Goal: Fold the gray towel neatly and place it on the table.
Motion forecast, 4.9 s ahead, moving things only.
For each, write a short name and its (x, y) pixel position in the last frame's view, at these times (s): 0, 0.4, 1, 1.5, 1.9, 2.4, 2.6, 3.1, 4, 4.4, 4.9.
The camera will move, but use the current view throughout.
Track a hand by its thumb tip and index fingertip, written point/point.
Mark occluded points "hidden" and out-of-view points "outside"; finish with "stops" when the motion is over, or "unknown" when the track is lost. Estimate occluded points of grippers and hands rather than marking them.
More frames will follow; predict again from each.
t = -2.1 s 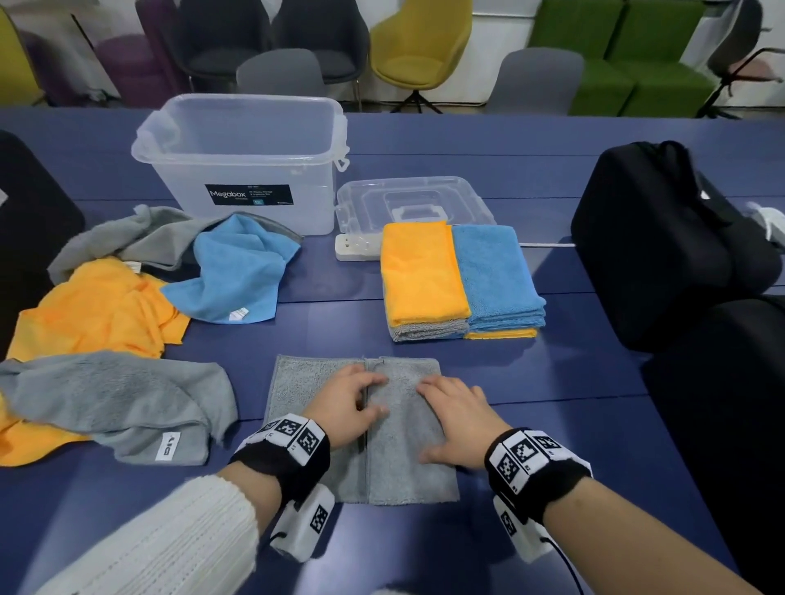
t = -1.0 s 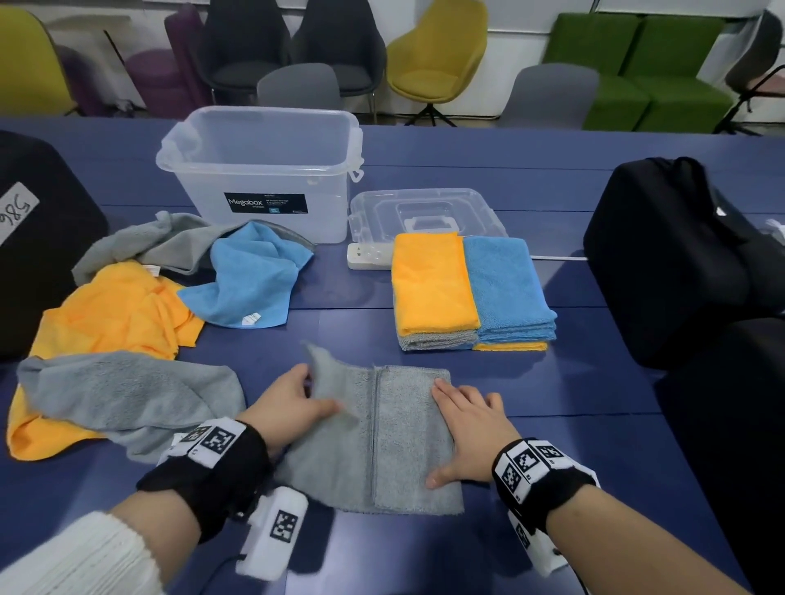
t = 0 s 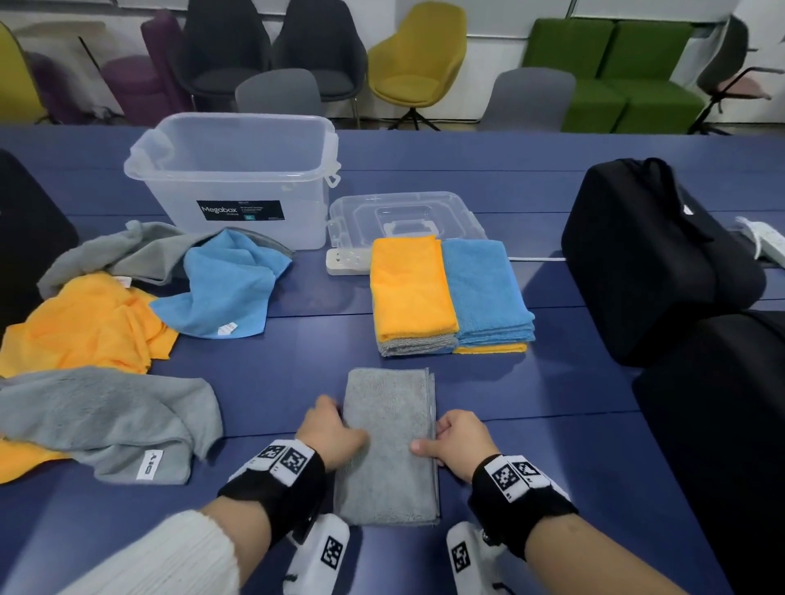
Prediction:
gray towel: (389, 445) (433, 372) (490, 274) (482, 278) (469, 252) (473, 284) stops
gray towel: (110, 417) (110, 417) (110, 417) (110, 417) (110, 417) (85, 412) (90, 409) (140, 416) (219, 334) (235, 422) (232, 357)
left hand: (367, 432)/(343, 411) (407, 378)/(430, 359) (477, 304)/(471, 271) (474, 310)/(470, 293) (434, 336)/(443, 336) (166, 414)/(181, 377) (164, 430)/(185, 385) (175, 435)/(192, 404) (21, 334)/(27, 330) (176, 363)/(195, 315) (88, 293)/(115, 284)
right hand: (407, 449)/(435, 441) (453, 374)/(445, 358) (515, 285)/(519, 262) (504, 292)/(513, 271) (472, 271)/(470, 263) (216, 431)/(201, 425) (205, 474)/(192, 445) (260, 441)/(255, 422) (353, 205)/(341, 214) (242, 299)/(237, 316) (405, 150)/(403, 180)

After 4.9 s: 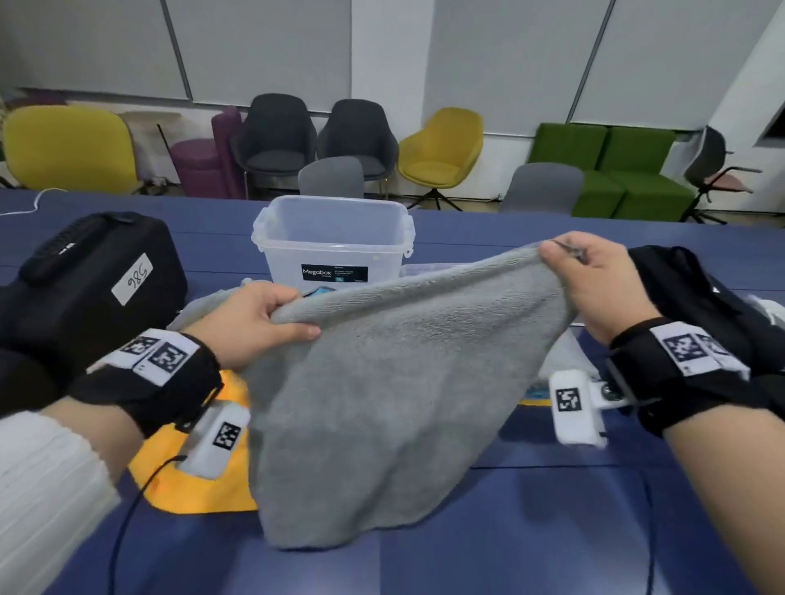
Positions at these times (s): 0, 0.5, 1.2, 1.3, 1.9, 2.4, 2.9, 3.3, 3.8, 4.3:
gray towel: (392, 386) (435, 340) (448, 418) (444, 463) (431, 543) (428, 548) (430, 546) (433, 541) (436, 523) (439, 501)
left hand: (322, 330)/(312, 326) (298, 303)/(279, 290) (298, 407)/(282, 388) (295, 467)/(279, 443) (329, 466)/(324, 463) (328, 463)/(329, 459) (339, 454)/(333, 452) (336, 456)/(328, 452) (337, 445)/(338, 439) (339, 438)/(335, 429)
right hand: (537, 243)/(534, 262) (594, 238)/(595, 257) (599, 379)/(585, 395) (596, 441)/(582, 448) (554, 487)/(572, 482) (537, 477)/(539, 464) (549, 477)/(548, 474) (559, 477)/(554, 473) (548, 456)/(555, 464) (556, 427)/(559, 429)

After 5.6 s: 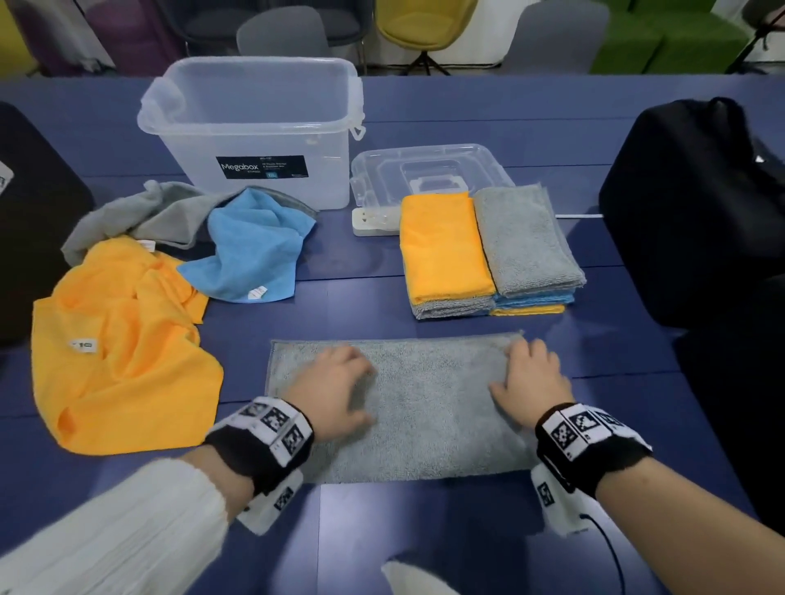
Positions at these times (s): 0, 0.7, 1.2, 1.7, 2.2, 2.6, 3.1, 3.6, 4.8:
gray towel: (411, 407) (380, 412) (370, 414) (377, 413) (379, 410) (377, 411) (373, 410) (375, 409) (363, 409)
left hand: (378, 415)/(376, 366) (410, 498)/(414, 377) (389, 374)/(395, 376) (374, 389)/(378, 363) (380, 396)/(390, 352) (377, 435)/(380, 349) (373, 435)/(389, 354) (370, 436)/(384, 355) (297, 399)/(283, 388)
right hand: (492, 380)/(512, 352) (446, 373)/(459, 357) (405, 410)/(420, 369) (412, 396)/(409, 369) (417, 429)/(421, 357) (427, 473)/(421, 365) (434, 471)/(442, 423) (450, 455)/(456, 451) (417, 460)/(414, 355)

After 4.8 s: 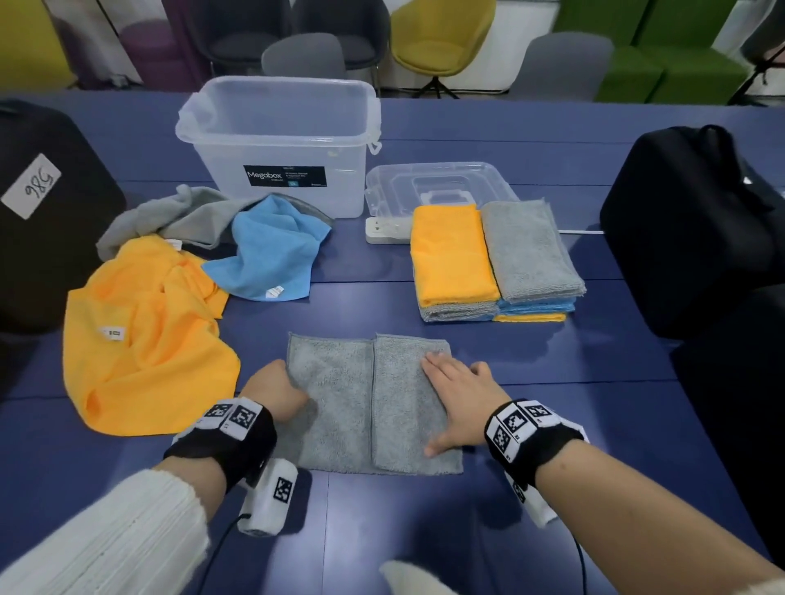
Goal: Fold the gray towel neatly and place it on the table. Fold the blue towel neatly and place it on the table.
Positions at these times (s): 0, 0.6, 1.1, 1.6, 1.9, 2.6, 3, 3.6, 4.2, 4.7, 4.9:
gray towel: (372, 404) (415, 402) (418, 400) (415, 402) (420, 404) (425, 402) (443, 321) (458, 251) (449, 252) (454, 244) (454, 244)
left hand: (309, 392)/(296, 381) (439, 392)/(435, 352) (453, 380)/(445, 337) (392, 387)/(394, 356) (400, 409)/(401, 356) (415, 400)/(420, 357) (438, 321)/(442, 273) (454, 269)/(436, 208) (442, 291)/(422, 238) (284, 306)/(288, 291) (286, 309)/(292, 303)
right hand: (422, 452)/(422, 354) (427, 450)/(435, 362) (462, 366)/(440, 341) (442, 393)/(442, 366) (453, 398)/(442, 360) (456, 399)/(442, 375) (461, 338)/(472, 301) (490, 253)/(479, 234) (476, 257)/(472, 238) (377, 276)/(366, 277) (331, 317)/(319, 297)

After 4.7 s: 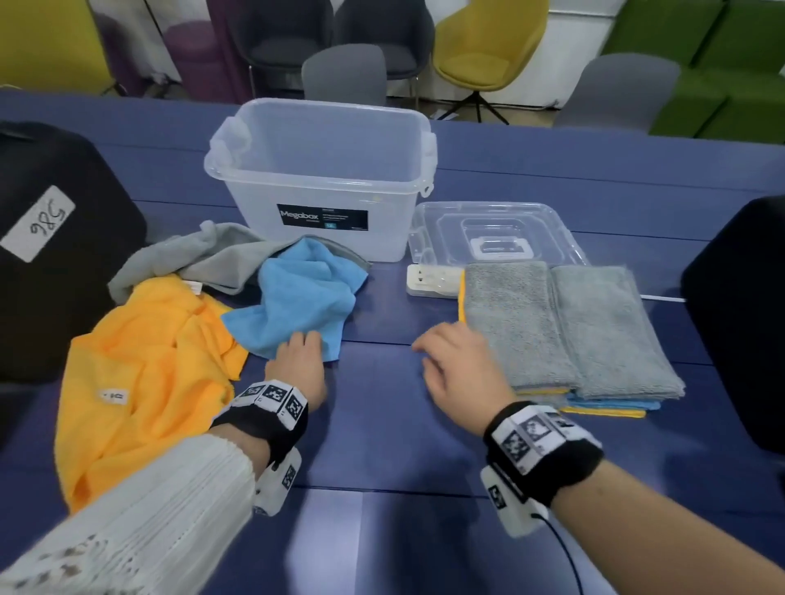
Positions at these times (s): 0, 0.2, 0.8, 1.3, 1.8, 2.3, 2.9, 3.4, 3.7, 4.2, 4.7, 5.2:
blue towel: (299, 298) (301, 304) (326, 301) (447, 330) (439, 364) (433, 534) (434, 532) (420, 506) (422, 509) (436, 491) (476, 439) (461, 410)
left hand: (311, 371)/(316, 351) (313, 374)/(320, 365) (249, 279)/(262, 277) (139, 163)/(145, 176) (197, 171)/(200, 195) (282, 516)/(260, 498) (296, 444)/(289, 463) (293, 428)/(287, 431) (310, 426)/(303, 435) (292, 405)/(279, 414) (269, 357)/(264, 359) (264, 340)/(254, 342)
right hand: (429, 363)/(414, 358) (366, 396)/(353, 366) (401, 245)/(410, 256) (729, 164)/outside outside (663, 587)/(670, 575) (568, 498)/(567, 504) (545, 441)/(547, 438) (527, 448)/(547, 445) (593, 448)/(609, 451) (765, 469)/(714, 413) (677, 384)/(722, 396)

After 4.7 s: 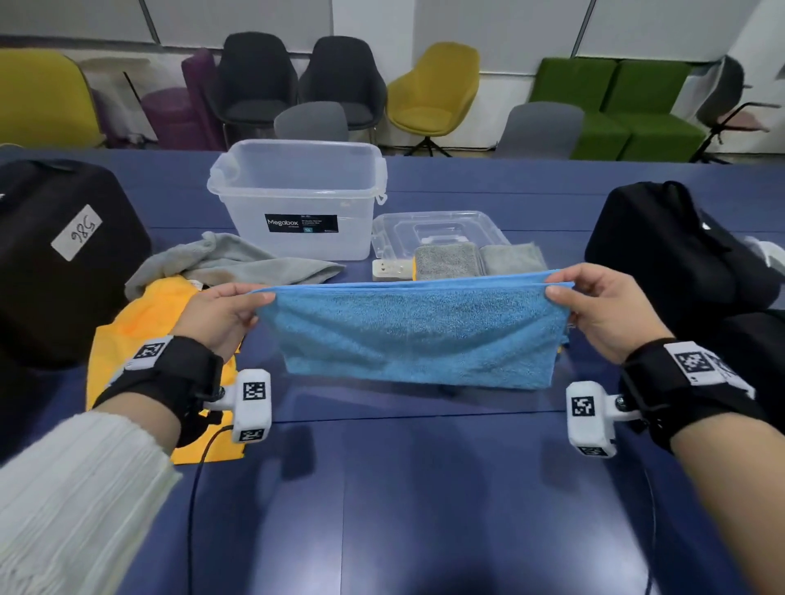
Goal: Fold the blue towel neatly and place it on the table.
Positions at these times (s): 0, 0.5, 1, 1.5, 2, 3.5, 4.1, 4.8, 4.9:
blue towel: (417, 331) (408, 323) (406, 348) (412, 440) (412, 423) (416, 424) (420, 424) (388, 418) (386, 419)
left hand: (271, 298)/(268, 295) (267, 284)/(261, 281) (270, 311)/(253, 306) (285, 380)/(288, 378) (295, 369)/(300, 367) (317, 485)/(319, 368) (372, 489)/(358, 374) (410, 396)/(407, 401) (406, 413)/(399, 402)
right hand: (555, 288)/(547, 283) (539, 284)/(561, 282) (557, 314)/(553, 319) (537, 384)/(546, 384) (527, 365)/(528, 372) (540, 486)/(501, 379) (524, 404)/(546, 404) (416, 427)/(414, 409) (416, 429)/(412, 414)

